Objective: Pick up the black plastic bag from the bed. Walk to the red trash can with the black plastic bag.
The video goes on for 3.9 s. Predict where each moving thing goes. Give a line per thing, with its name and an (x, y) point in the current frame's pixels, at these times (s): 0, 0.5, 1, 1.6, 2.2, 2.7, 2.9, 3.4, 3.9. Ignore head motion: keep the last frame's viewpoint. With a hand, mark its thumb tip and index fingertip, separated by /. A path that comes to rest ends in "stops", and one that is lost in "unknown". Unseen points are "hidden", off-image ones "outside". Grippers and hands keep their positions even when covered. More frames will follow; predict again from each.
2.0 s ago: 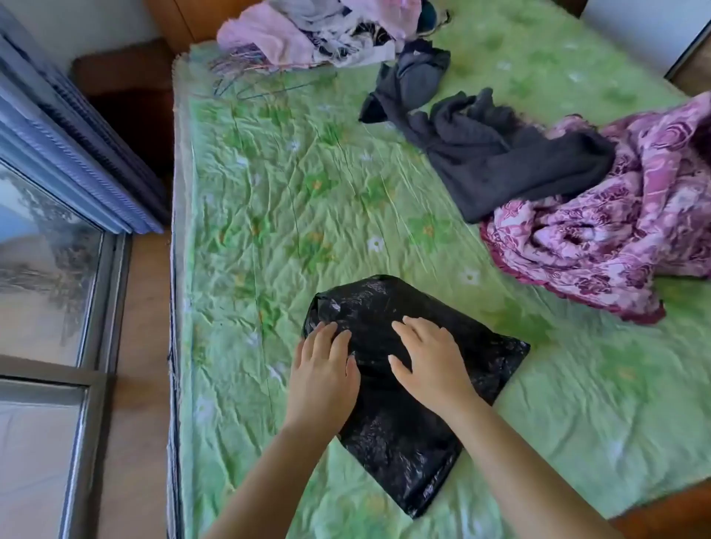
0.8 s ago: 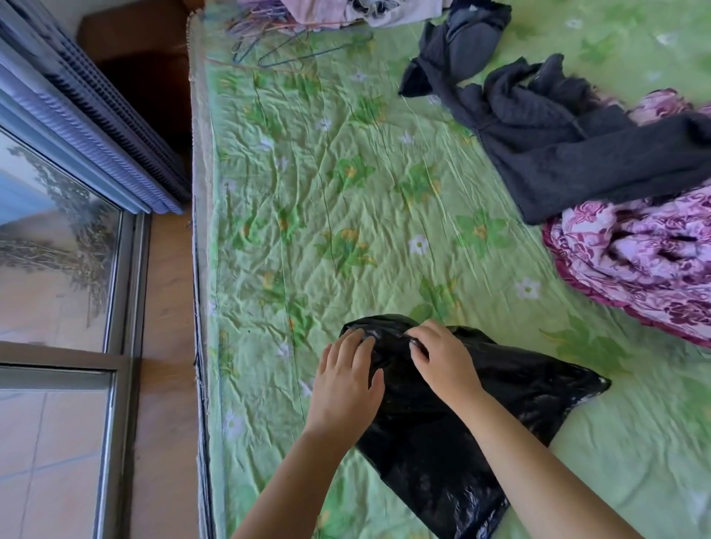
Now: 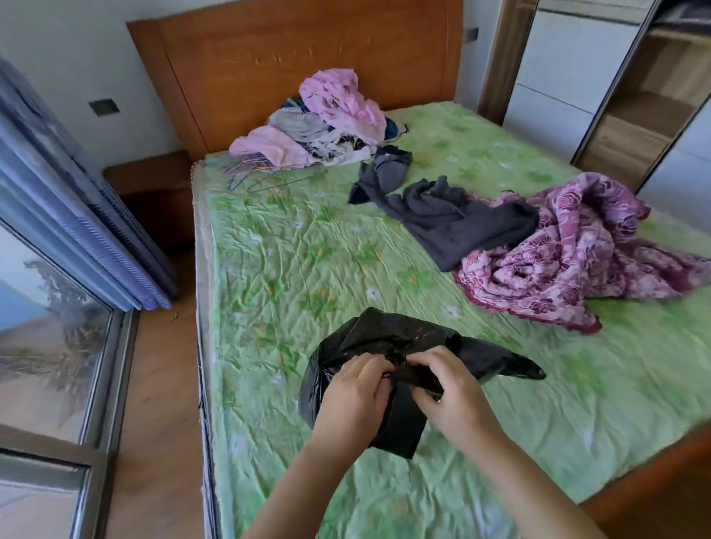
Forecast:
black plastic bag: (394, 372) (432, 496) outside outside outside outside outside outside outside
left hand: (386, 374)/(390, 368) (389, 485)/(404, 498) outside outside outside outside outside outside outside
right hand: (414, 384)/(405, 361) (490, 503)/(480, 494) outside unknown

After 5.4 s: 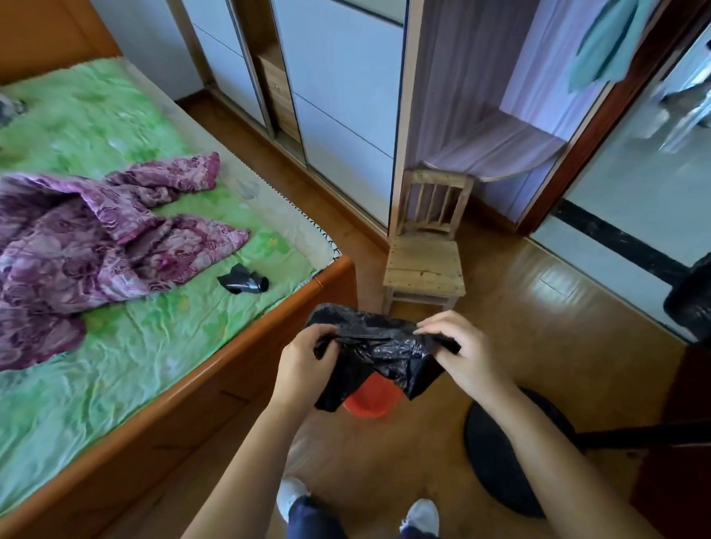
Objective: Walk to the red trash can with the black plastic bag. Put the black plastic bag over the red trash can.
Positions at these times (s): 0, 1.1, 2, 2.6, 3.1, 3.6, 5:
black plastic bag: (375, 351) (406, 423) (387, 392) (383, 375) (383, 368) (379, 383) (384, 381)
left hand: (335, 339)/(339, 325) (388, 392)/(394, 377) (355, 343)/(362, 339) (363, 324)/(366, 325) (356, 309)/(360, 312) (376, 360)/(377, 363) (364, 376)/(367, 370)
right hand: (425, 342)/(416, 332) (393, 381)/(386, 381) (406, 335)/(399, 331) (392, 326)/(386, 328) (396, 321)/(392, 323) (402, 376)/(390, 376) (385, 379)/(387, 361)

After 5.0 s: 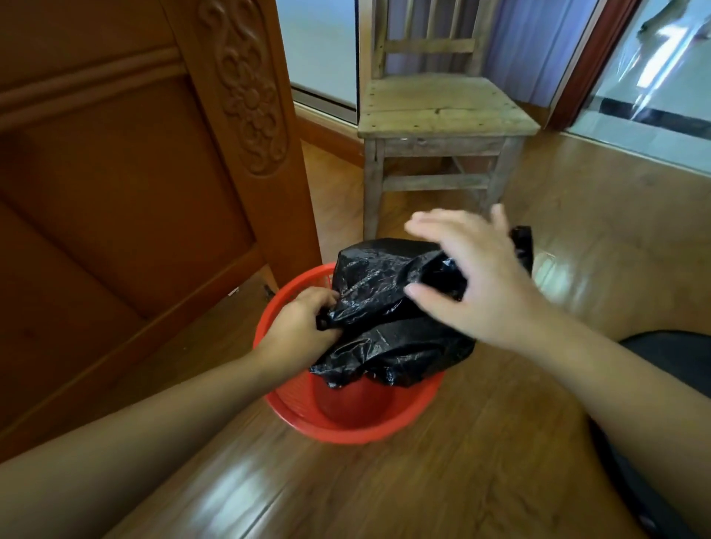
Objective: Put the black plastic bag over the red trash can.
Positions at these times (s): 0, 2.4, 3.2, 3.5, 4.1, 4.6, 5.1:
black plastic bag: (398, 311) (362, 260) (389, 317) (378, 335) (394, 314) (378, 330) (391, 333)
left hand: (337, 325)/(342, 305) (306, 224)/(328, 220) (326, 361)/(340, 321) (302, 323)/(291, 268) (300, 312)/(290, 272) (319, 295)/(307, 263) (313, 291)/(306, 264)
right hand: (406, 282)/(404, 221) (440, 261)/(406, 254) (376, 293)/(378, 236) (384, 297)/(375, 287) (324, 352)/(315, 335) (413, 333)/(396, 316) (340, 354)/(329, 340)

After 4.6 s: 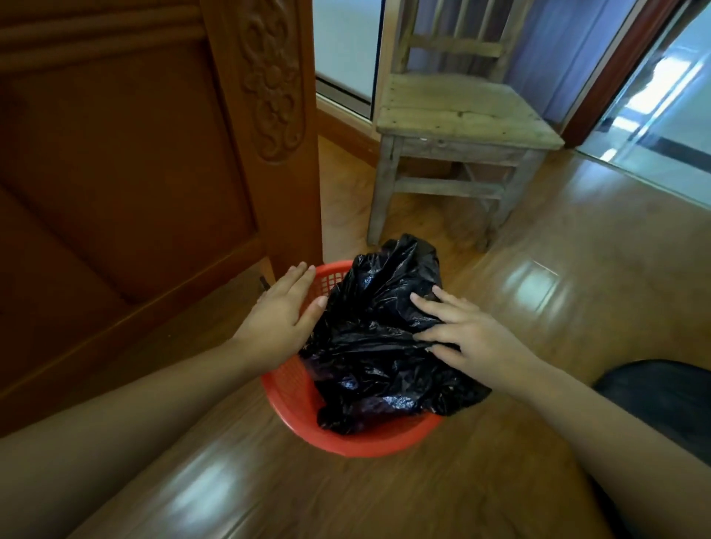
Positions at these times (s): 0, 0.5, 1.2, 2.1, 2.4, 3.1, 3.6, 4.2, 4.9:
black plastic bag: (383, 339) (397, 343) (401, 350) (413, 357) (397, 357) (366, 364) (378, 365) (371, 364) (369, 304)
red plastic trash can: (353, 367) (353, 367) (353, 367) (353, 367) (353, 367) (353, 367) (353, 367) (353, 367) (373, 331)
left hand: (325, 297)/(314, 260) (319, 292)/(313, 261) (310, 295)/(308, 267) (398, 359)/(413, 306) (368, 346)/(385, 306) (228, 358)/(237, 345) (361, 310)/(370, 291) (318, 299)/(316, 278) (297, 259)/(292, 244)
right hand: (421, 346)/(404, 326) (342, 361)/(330, 344) (335, 360)/(328, 311) (432, 338)/(425, 337) (376, 358)/(368, 361) (359, 317)/(342, 279) (367, 318)/(371, 286) (369, 312)/(370, 261) (367, 382)/(344, 343)

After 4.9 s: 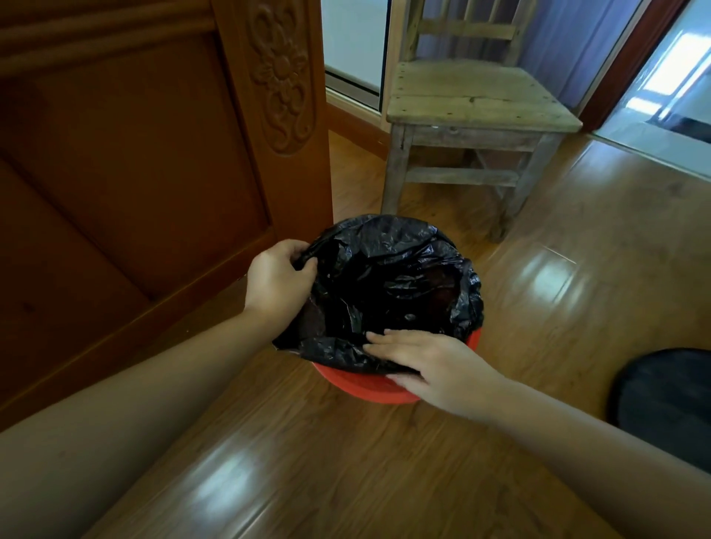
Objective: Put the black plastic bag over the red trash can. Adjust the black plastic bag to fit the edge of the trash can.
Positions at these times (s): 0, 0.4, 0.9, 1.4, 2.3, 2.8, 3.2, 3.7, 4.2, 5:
black plastic bag: (383, 295) (371, 302) (374, 303) (374, 306) (371, 294) (376, 293) (377, 295) (405, 342) (412, 307) (400, 338)
red plastic trash can: (389, 320) (374, 309) (382, 308) (375, 308) (375, 308) (375, 308) (375, 308) (405, 348) (412, 312) (400, 342)
left hand: (310, 250)/(305, 236) (288, 256)/(280, 248) (298, 268)/(287, 261) (375, 346)/(372, 315) (332, 354)/(337, 325) (310, 285)/(307, 263) (294, 277)/(292, 257) (328, 287)/(319, 280) (335, 273)/(328, 268) (340, 260)/(345, 242)
right hand: (383, 372)/(359, 333) (395, 404)/(380, 378) (363, 414)/(349, 391) (402, 371)/(391, 321) (433, 364)/(432, 369) (444, 281)/(452, 255) (467, 283)/(458, 267) (375, 384)/(364, 348) (396, 363)/(396, 350) (388, 393)/(377, 353)

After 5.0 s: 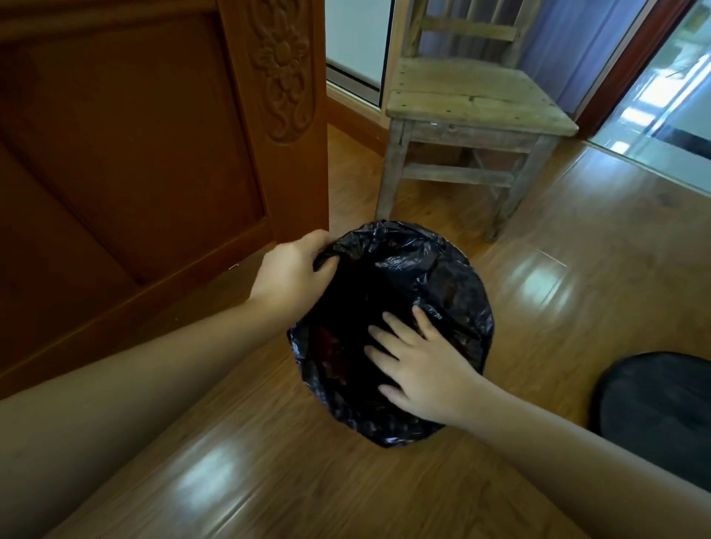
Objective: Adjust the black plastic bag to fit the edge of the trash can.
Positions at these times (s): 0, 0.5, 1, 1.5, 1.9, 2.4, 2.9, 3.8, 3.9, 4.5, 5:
black plastic bag: (391, 331) (385, 350) (356, 390) (368, 377) (382, 380) (412, 340) (448, 322) (445, 319) (432, 327) (433, 347) (456, 373)
red plastic trash can: (391, 333) (384, 353) (355, 392) (368, 380) (381, 383) (412, 344) (449, 326) (446, 323) (433, 330) (434, 350) (456, 376)
left hand: (335, 251)/(340, 234) (353, 248)/(359, 231) (365, 260)/(366, 259) (351, 255)/(359, 241) (349, 264)/(359, 243) (345, 254)/(347, 235) (354, 266)/(351, 256) (353, 271)/(347, 261) (350, 273)/(346, 258) (353, 275)/(356, 258) (376, 277)/(387, 255)
right hand: (377, 385)/(367, 346) (387, 385)/(387, 362) (397, 360)/(385, 307) (365, 380)/(354, 321) (369, 391)/(366, 331) (385, 373)/(393, 330) (353, 352)/(361, 324) (355, 334)/(366, 296) (368, 342)/(374, 286) (396, 363)/(402, 311) (373, 373)/(385, 313)

